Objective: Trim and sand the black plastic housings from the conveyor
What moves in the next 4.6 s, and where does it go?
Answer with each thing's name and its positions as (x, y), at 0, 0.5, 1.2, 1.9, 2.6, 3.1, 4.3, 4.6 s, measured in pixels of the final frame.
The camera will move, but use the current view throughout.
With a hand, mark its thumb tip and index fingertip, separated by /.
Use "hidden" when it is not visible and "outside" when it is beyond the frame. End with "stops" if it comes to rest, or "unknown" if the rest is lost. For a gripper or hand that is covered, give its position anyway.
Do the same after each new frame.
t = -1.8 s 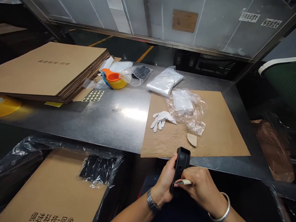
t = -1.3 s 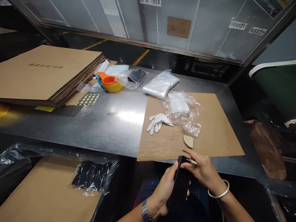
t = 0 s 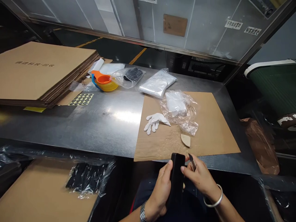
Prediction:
black plastic housing: (177, 181) (176, 186) (175, 171) (178, 176) stops
cream-handled utility knife: (192, 163) (194, 163) (198, 175) (185, 171) (184, 166) stops
left hand: (172, 159)/(181, 167) (176, 161)/(189, 176) (174, 166)/(170, 155) (179, 175)/(176, 160) (180, 176)/(175, 162) (182, 178)/(177, 161) (182, 177)/(177, 160) (182, 179)/(176, 163)
right hand: (181, 168)/(183, 165) (186, 165)/(185, 165) (203, 178)/(188, 167) (187, 173)/(185, 178) (188, 168)/(186, 174) (187, 170)/(184, 176) (186, 172)/(184, 176) (186, 169)/(184, 174)

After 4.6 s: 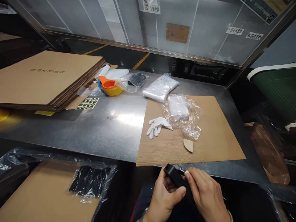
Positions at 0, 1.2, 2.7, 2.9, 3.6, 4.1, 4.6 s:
black plastic housing: (180, 184) (184, 193) (183, 167) (182, 166) (178, 168) (180, 171) (181, 174)
cream-handled utility knife: (186, 173) (197, 166) (206, 147) stops
left hand: (185, 187)/(179, 170) (184, 190)/(187, 175) (166, 168)/(165, 159) (163, 174)/(162, 161) (162, 185)/(162, 161) (166, 195)/(164, 177) (169, 200)/(166, 180)
right hand: (189, 176)/(187, 181) (186, 162)/(188, 175) (198, 170)/(193, 161) (197, 166)/(191, 157) (190, 153)/(184, 150) (191, 154)/(185, 152) (191, 156)/(185, 154)

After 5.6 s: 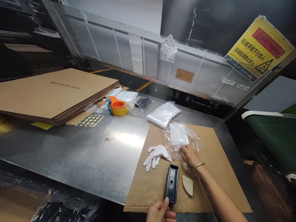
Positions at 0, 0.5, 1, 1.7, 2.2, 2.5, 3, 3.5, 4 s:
black plastic housing: (172, 184) (172, 182) (173, 180) (172, 192) (172, 192) (172, 192) (172, 192) (172, 198) (158, 216)
small clear plastic bag: hidden hidden hidden hidden (188, 154) (192, 167) (179, 173) (145, 179) (153, 184)
right hand: (180, 152)/(181, 149) (181, 151)/(182, 148) (184, 149)/(184, 147) (188, 146)/(188, 145) (192, 146)/(191, 145) (190, 152)/(190, 151) (180, 172)/(177, 168) (173, 200)/(171, 205) (165, 212)/(162, 218)

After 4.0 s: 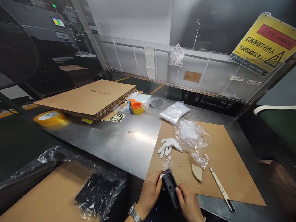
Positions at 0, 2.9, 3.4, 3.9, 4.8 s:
black plastic housing: hidden outside outside (291, 151) (186, 216)
beige wedge-shaped sanding block: (197, 172) hidden hidden (197, 172) (199, 215)
right hand: (177, 188)/(175, 195) outside outside (202, 181)/(197, 171) (200, 220)/(191, 194)

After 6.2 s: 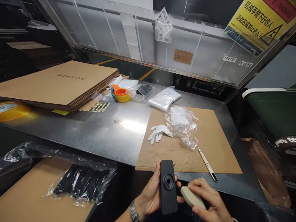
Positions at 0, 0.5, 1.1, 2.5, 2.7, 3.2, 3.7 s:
black plastic housing: (168, 186) (170, 200) (172, 178) (156, 164) (158, 168) (157, 164) (155, 163)
cream-handled utility knife: (208, 164) (208, 164) (208, 164) (208, 164) (202, 157) (201, 164) (168, 193)
beige wedge-shaped sanding block: (192, 198) (179, 179) (170, 196) (187, 153) stops
left hand: (160, 162)/(175, 164) (169, 172)/(182, 205) (167, 165)/(179, 164) (168, 166)/(164, 156) (168, 165)/(164, 157) (152, 155)/(164, 157) (147, 153)/(163, 156)
right hand: (195, 209)/(188, 187) (188, 188)/(179, 175) (175, 202)/(169, 188) (193, 154)/(195, 148) (201, 156)/(202, 153) (200, 166)/(198, 162) (168, 195)/(166, 212)

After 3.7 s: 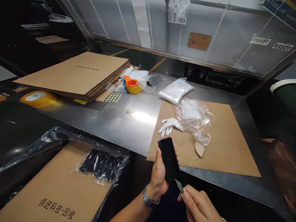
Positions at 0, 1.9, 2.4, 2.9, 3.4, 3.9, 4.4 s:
black plastic housing: (169, 159) (167, 159) (165, 160) (164, 160) (159, 161) (159, 162) (163, 160)
cream-handled utility knife: (182, 191) (180, 191) (180, 192) (182, 189) (180, 189) (180, 189) (194, 173)
left hand: (159, 147)/(175, 151) (156, 149)/(161, 141) unknown
right hand: (182, 192)/(178, 207) (177, 192)/(175, 210) (177, 192)/(177, 212) (179, 196)/(175, 204) (185, 196)/(178, 184) (184, 198)/(177, 185) (199, 189)/(190, 172)

